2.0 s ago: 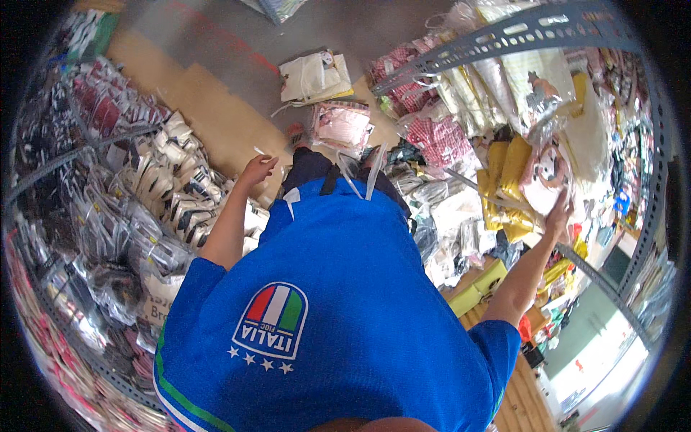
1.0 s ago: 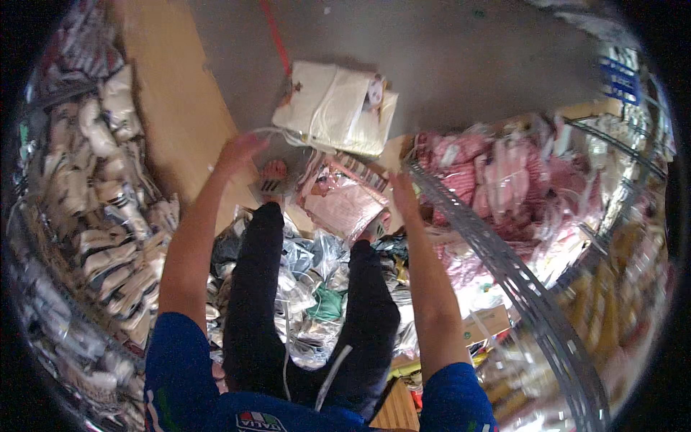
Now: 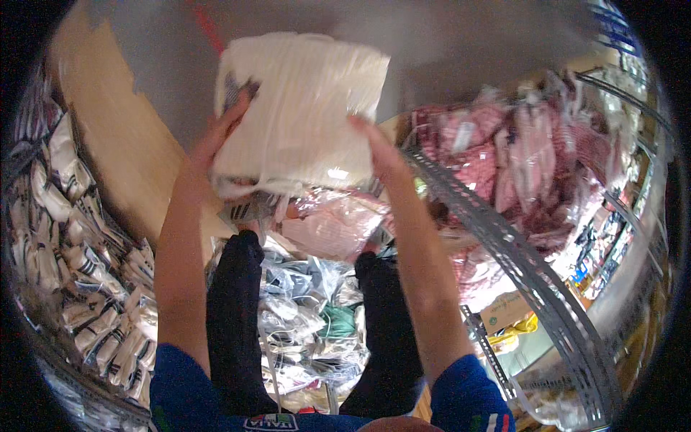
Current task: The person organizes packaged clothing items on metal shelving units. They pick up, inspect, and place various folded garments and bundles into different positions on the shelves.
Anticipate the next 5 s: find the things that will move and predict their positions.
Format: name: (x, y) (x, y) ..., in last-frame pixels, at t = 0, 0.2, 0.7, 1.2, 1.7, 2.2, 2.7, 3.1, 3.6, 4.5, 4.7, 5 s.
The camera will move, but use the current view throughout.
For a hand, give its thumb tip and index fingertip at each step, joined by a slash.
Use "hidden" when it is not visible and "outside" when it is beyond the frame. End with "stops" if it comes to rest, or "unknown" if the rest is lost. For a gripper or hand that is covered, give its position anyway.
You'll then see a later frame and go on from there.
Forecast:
cream bundle of packaged garments: (300, 111) (270, 213) hidden hidden hidden hidden hidden hidden hidden hidden hidden hidden
left hand: (248, 106)/(253, 112) (184, 232)/(178, 228) unknown
right hand: (352, 121)/(339, 124) (360, 248)/(347, 223) outside outside unknown

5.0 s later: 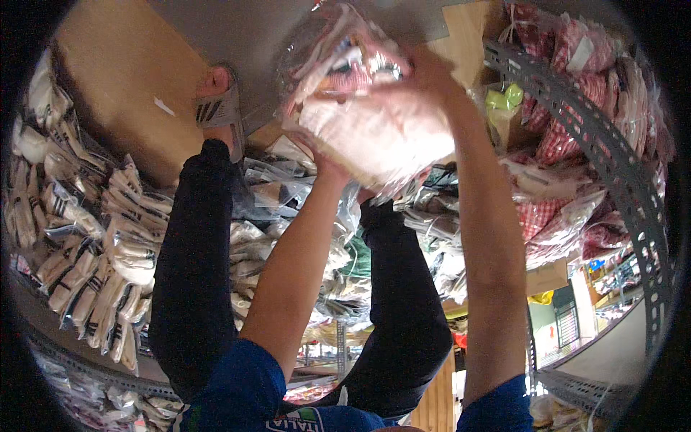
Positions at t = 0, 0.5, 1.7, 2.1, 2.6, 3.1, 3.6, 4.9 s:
stack of pink and striped packaged garments: (365, 106) (355, 159) hidden hidden hidden hidden hidden hidden
left hand: (302, 137)/(339, 119) (248, 131)/(302, 118) unknown
right hand: (383, 94)/(399, 50) (402, 152)/(408, 130) unknown

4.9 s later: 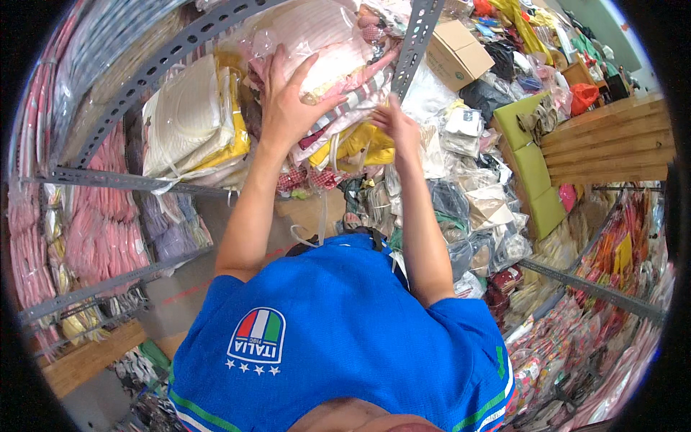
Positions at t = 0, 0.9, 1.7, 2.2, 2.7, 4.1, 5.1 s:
stack of pink and striped packaged garments: (322, 63) (324, 42) (323, 41) (325, 52) (330, 62) (286, 75) (285, 64)
tied yellow garment bundle: (356, 148) hidden (350, 146) (324, 147) (326, 150) (332, 154) (341, 155)
left hand: (339, 100)/(319, 55) (349, 74)/(336, 52) (347, 83)/(331, 41) (334, 89)/(322, 46) (324, 92)/(315, 47) (285, 175)/(300, 174) (305, 180)/(319, 171)
right hand: (390, 97)/(378, 106) (373, 134)/(361, 137) (321, 159)/(314, 162) (337, 137)/(323, 138) (327, 146)/(332, 143) (297, 127)/(261, 75) (300, 114)/(282, 60)

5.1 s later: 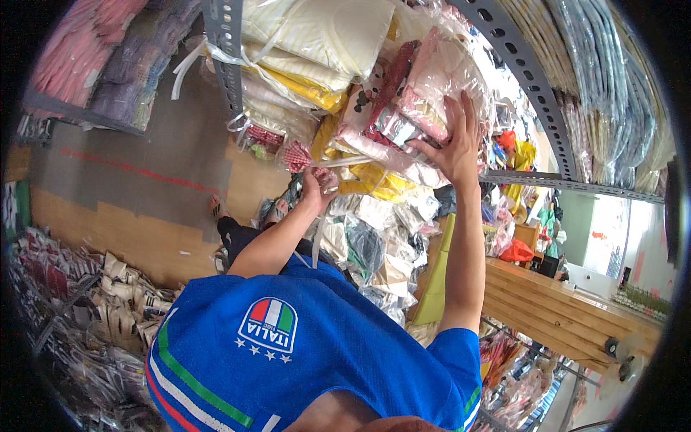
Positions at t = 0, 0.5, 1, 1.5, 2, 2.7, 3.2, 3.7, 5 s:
stack of pink and striped packaged garments: (432, 92) (436, 110) (436, 110) (436, 110) (436, 110) (436, 110) (436, 110) (436, 110) (456, 108)
tied yellow garment bundle: (367, 176) (369, 184) (367, 173) (353, 168) (382, 173) (385, 172) (387, 169) (387, 169) (357, 147)
pale pink cartoon-print garment package: (373, 140) (373, 140) (373, 140) (373, 140) (373, 140) (373, 140) (398, 127) (397, 141) (428, 129)
left hand: (310, 164)/(325, 165) (329, 162)/(349, 164) (352, 140)/(370, 146) (319, 147)/(322, 155) (329, 183)/(316, 173) (352, 169)/(331, 165) (408, 116)/(400, 115) (394, 171)/(375, 162) (454, 143)/(476, 105)
right hand: (413, 143)/(451, 100) (409, 196)/(409, 199) (400, 173)/(403, 164) (393, 170)/(395, 180) (384, 175)/(383, 168) (387, 171)/(377, 171) (397, 202)/(388, 199) (428, 162)/(420, 157) (392, 160)/(385, 162)

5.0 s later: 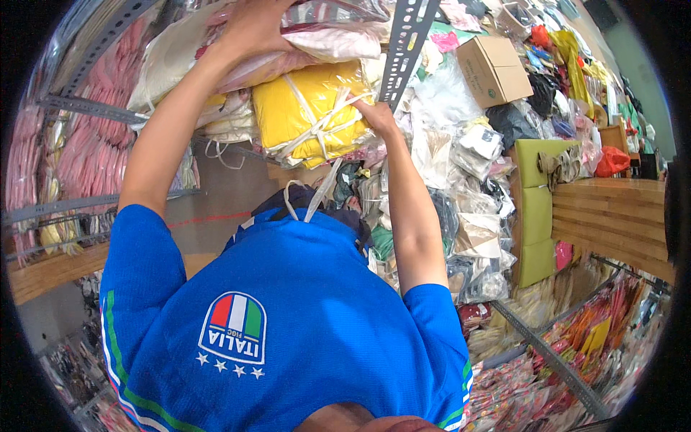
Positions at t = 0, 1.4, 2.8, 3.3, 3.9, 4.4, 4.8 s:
stack of pink and striped packaged garments: (308, 13) outside (285, 2) stops
tied yellow garment bundle: (313, 111) (330, 100) (322, 111) (325, 117) (322, 118) (317, 95) (318, 80)
left hand: (310, 42)/outside (294, 31)/outside (283, 116)/(293, 113) (288, 107)/(295, 105) (266, 105)/(281, 101) (265, 102)/(278, 101) (278, 93)/(288, 93)
right hand: (346, 103)/(361, 110) (381, 99)/(365, 96) (377, 74)/(369, 80) (371, 85)/(375, 78) (363, 161)/(379, 147) (336, 88)/(354, 75) (363, 64)/(358, 70)

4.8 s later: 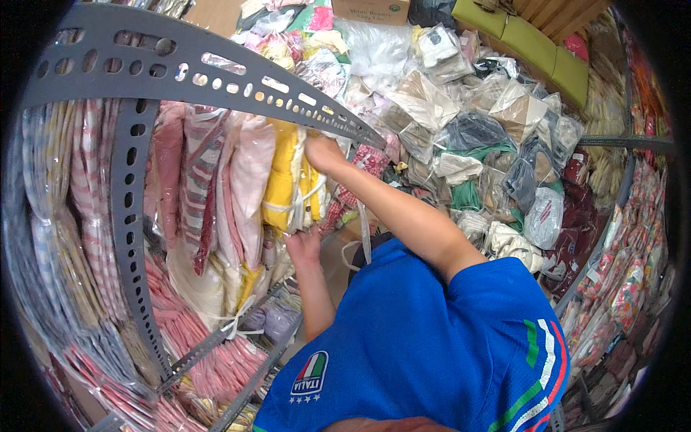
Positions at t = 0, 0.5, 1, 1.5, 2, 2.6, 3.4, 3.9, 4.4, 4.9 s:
stack of pink and striped packaged garments: (189, 178) (189, 178) (189, 178) (189, 178) (189, 178) (224, 187) (216, 184) (217, 188) (233, 177) (233, 177)
tied yellow garment bundle: (294, 178) (307, 177) (329, 190) (331, 193) (335, 200) (333, 193) (330, 184) (333, 186) (338, 183) (338, 183)
pale pink cartoon-print garment package: (246, 184) (246, 184) (246, 184) (246, 184) (246, 184) (246, 184) (294, 180) (306, 174) (304, 182) (300, 182)
left hand: (284, 218)/(289, 208) (289, 205)/(296, 192) (307, 201)/(307, 190) (312, 208)/(310, 205) (320, 197)/(306, 197) (298, 205)/(242, 182) (304, 164)/(259, 126) (312, 163)/(268, 127) (320, 213)/(262, 204) (335, 204)/(300, 184)
right hand: (302, 136)/(305, 139) (318, 152)/(318, 147) (332, 149)/(335, 149) (335, 159)/(325, 166) (340, 173)/(336, 175) (334, 191)/(334, 180) (322, 167)/(333, 147) (324, 146)/(339, 152) (310, 106)/(310, 94) (320, 120)/(322, 118)

